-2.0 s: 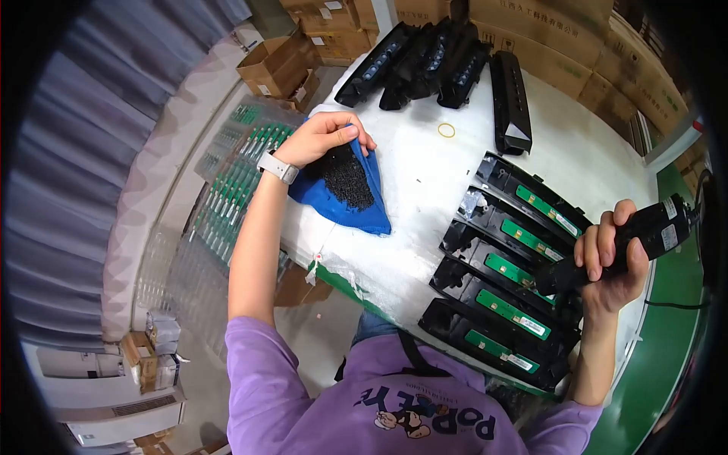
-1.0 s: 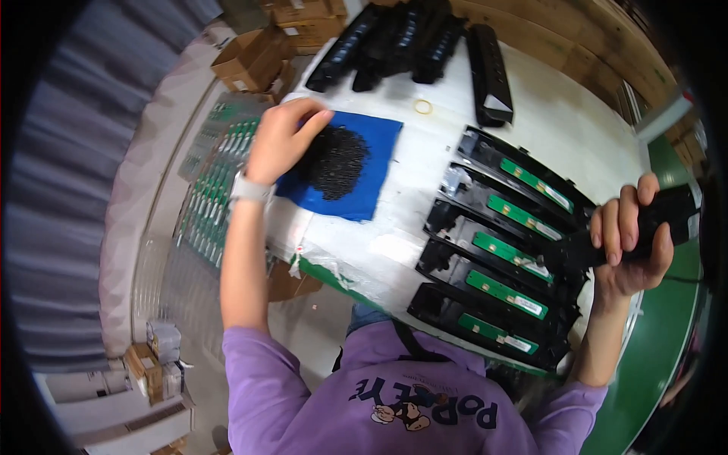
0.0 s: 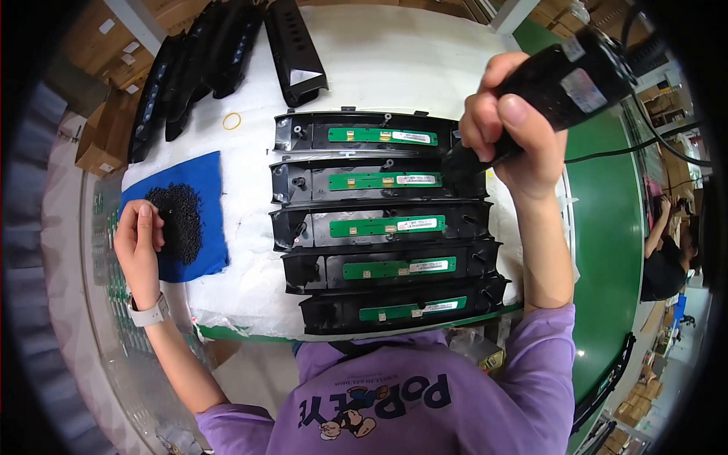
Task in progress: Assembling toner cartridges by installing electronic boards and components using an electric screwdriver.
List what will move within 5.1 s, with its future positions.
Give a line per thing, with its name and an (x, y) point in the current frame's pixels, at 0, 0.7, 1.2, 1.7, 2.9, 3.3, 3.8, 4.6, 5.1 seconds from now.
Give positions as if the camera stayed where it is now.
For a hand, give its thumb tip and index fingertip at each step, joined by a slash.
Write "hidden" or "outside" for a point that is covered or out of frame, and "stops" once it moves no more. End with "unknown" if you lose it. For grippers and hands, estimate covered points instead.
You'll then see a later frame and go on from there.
black electric screwdriver: (537, 105) (527, 94) (565, 113) (572, 140) (479, 54) (434, 57) (409, 61) (486, 78) (460, 75)
left hand: (145, 205)/(156, 213) (242, 136)/(255, 143) (346, 167)/(355, 166) (363, 198)/(371, 185) (330, 179)/(333, 170) (324, 178)/(325, 170) (322, 170)/(319, 162) (345, 195)/(344, 180) (356, 216)/(352, 204)
right hand: (505, 97)/(483, 73) (470, 119)/(473, 104) (620, 110)/(559, 50) (659, 151)/(607, 69) (451, 40)/(416, 29) (383, 64)/(374, 52) (338, 103)/(353, 84) (578, 54)/(487, 5) (479, 29)/(422, 23)

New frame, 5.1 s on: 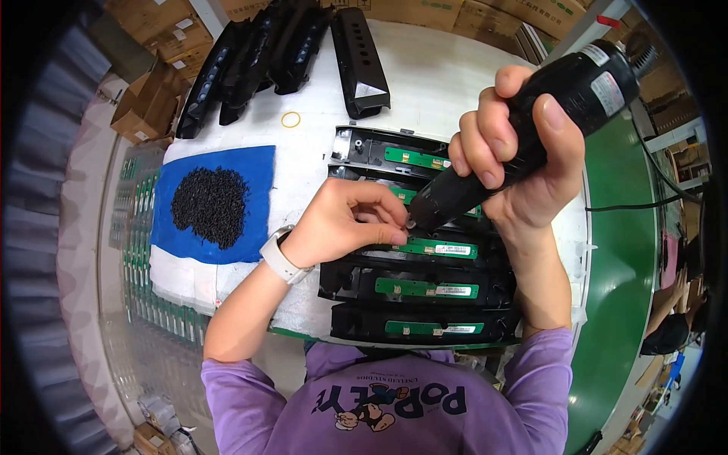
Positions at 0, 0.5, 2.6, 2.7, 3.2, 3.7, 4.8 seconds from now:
black electric screwdriver: (526, 133) (489, 106) (574, 206) (571, 207) (565, 218) (572, 253) (575, 272)
left hand: (401, 233)/(400, 221) (356, 164)/(358, 159) (419, 244)/(424, 234) (420, 249)/(421, 237) (415, 250)/(416, 229) (408, 276)/(416, 257) (373, 245)/(366, 237)
right hand: (549, 98)/(503, 80) (458, 88)/(430, 80) (635, 193)/(597, 145) (628, 189)/(587, 141) (641, 211)/(597, 156) (576, 285)/(544, 205) (591, 299)/(576, 227)

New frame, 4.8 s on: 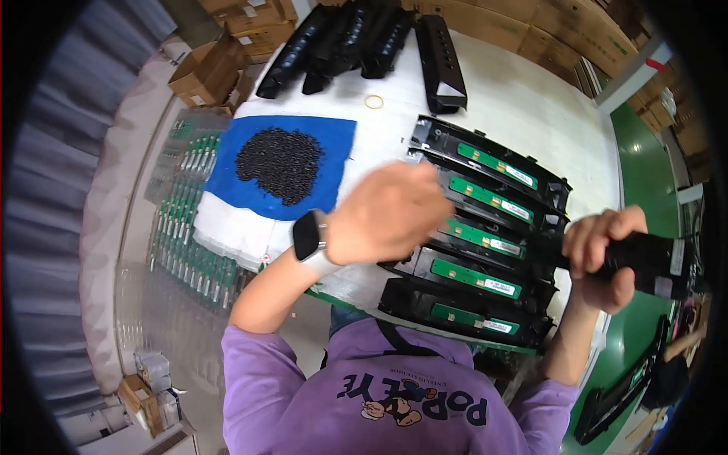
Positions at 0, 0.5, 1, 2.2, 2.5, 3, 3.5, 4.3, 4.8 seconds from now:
black electric screwdriver: (614, 259) (608, 256) (638, 234) (618, 207) (615, 198) (578, 188) (556, 175) (607, 195) (562, 161)
left hand: (439, 223)/(434, 214) (278, 147)/(274, 148) (413, 144)/(429, 155) (487, 234)/(491, 233) (462, 210)/(467, 207) (467, 191)/(469, 189) (463, 179)/(469, 177) (474, 215)/(481, 209) (423, 141)/(439, 137)
right hand: (627, 280)/(616, 223) (625, 278)/(606, 220) (673, 259)/(637, 191) (674, 210)/(643, 154) (653, 210)/(607, 152) (551, 201)/(536, 157) (489, 192)/(504, 171) (668, 199)/(635, 147) (546, 155)/(515, 126)

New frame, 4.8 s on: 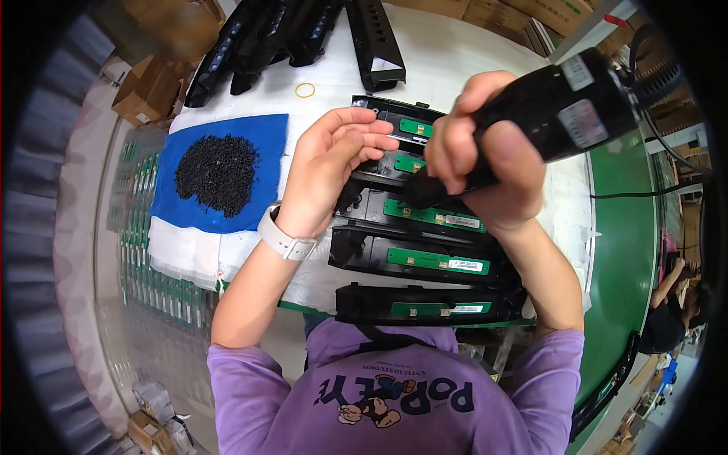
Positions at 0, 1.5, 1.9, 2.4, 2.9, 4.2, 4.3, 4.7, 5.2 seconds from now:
black electric screwdriver: (523, 129) (573, 140) (572, 145) (566, 156) (565, 155) (610, 212) (611, 214) (610, 227) (612, 249)
left hand: (359, 124)/(378, 117) (409, 168)/(405, 173) (413, 182)/(411, 181) (424, 194)/(415, 189) (424, 184)/(424, 206) (217, 148)/(218, 157) (230, 143)/(232, 154) (358, 167)/(365, 181) (478, 235)/(479, 239)
right hand: (501, 124)/(460, 93) (646, 125)/(601, 76) (652, 137)/(606, 83) (650, 139)/(603, 83) (637, 120)/(597, 90) (606, 220)/(578, 172) (606, 220)/(578, 172) (643, 246)/(621, 188) (664, 275)/(653, 224)

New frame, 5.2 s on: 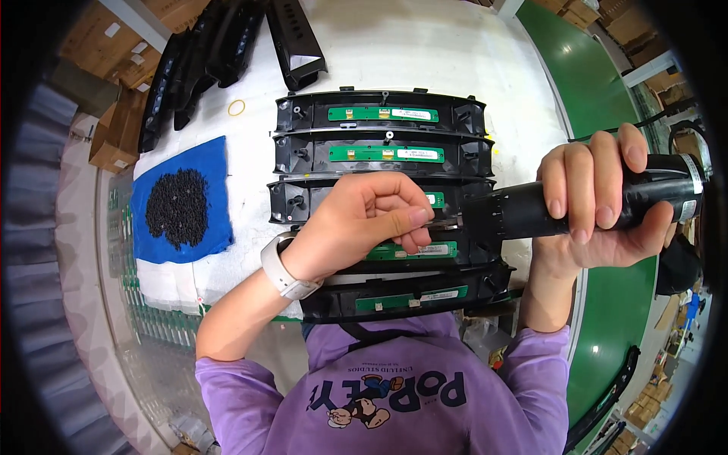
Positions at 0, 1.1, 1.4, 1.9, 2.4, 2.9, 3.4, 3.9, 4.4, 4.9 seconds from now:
black electric screwdriver: (586, 201) (574, 153) (559, 150) (555, 169) (584, 205) (574, 212) (562, 213) (523, 219) (507, 244) (554, 220)
left hand: (422, 214)/(427, 218) (381, 191)/(382, 194) (383, 195)/(385, 199) (384, 199)/(386, 199) (396, 211)/(399, 210) (398, 218)/(401, 210) (387, 228)/(395, 216) (352, 271)/(387, 253) (358, 279)/(381, 253) (375, 245)/(381, 232)
right hand: (666, 226)/(638, 157) (571, 165)/(528, 113) (514, 168)/(503, 137) (473, 189)/(486, 151) (662, 223)/(635, 154) (662, 240)/(639, 164) (646, 241)/(614, 161) (522, 268)/(491, 175) (437, 304)/(442, 221) (658, 253)/(617, 167)

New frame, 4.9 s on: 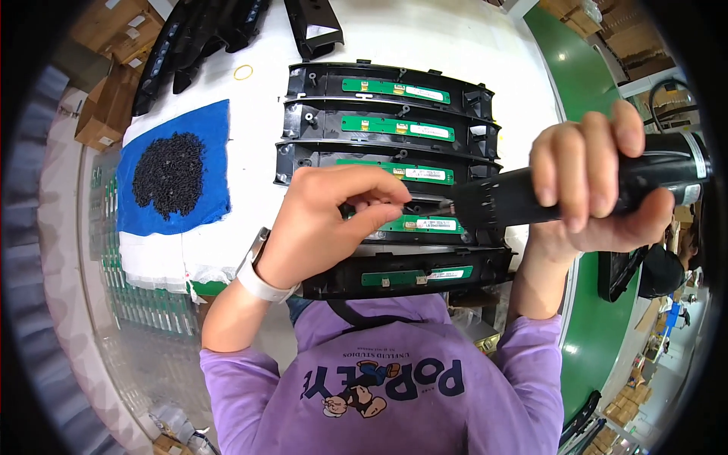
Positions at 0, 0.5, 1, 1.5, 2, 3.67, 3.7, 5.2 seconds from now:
black electric screwdriver: (582, 184) (583, 190) (565, 213) (547, 362) (549, 354) (543, 333) (549, 331) (574, 320)
left hand: (390, 214)/(396, 201) (396, 206)/(402, 191) (399, 222)/(405, 192) (399, 305)/(401, 277) (387, 295)/(403, 285) (392, 291)/(399, 282) (393, 291)/(401, 281) (317, 223)/(326, 221)
right hand: (667, 214)/(633, 143) (672, 228)/(642, 142) (667, 263)/(651, 170) (546, 429)/(559, 396) (552, 424)/(565, 382) (527, 400)/(533, 344) (537, 396)/(545, 343) (582, 418)/(608, 348)

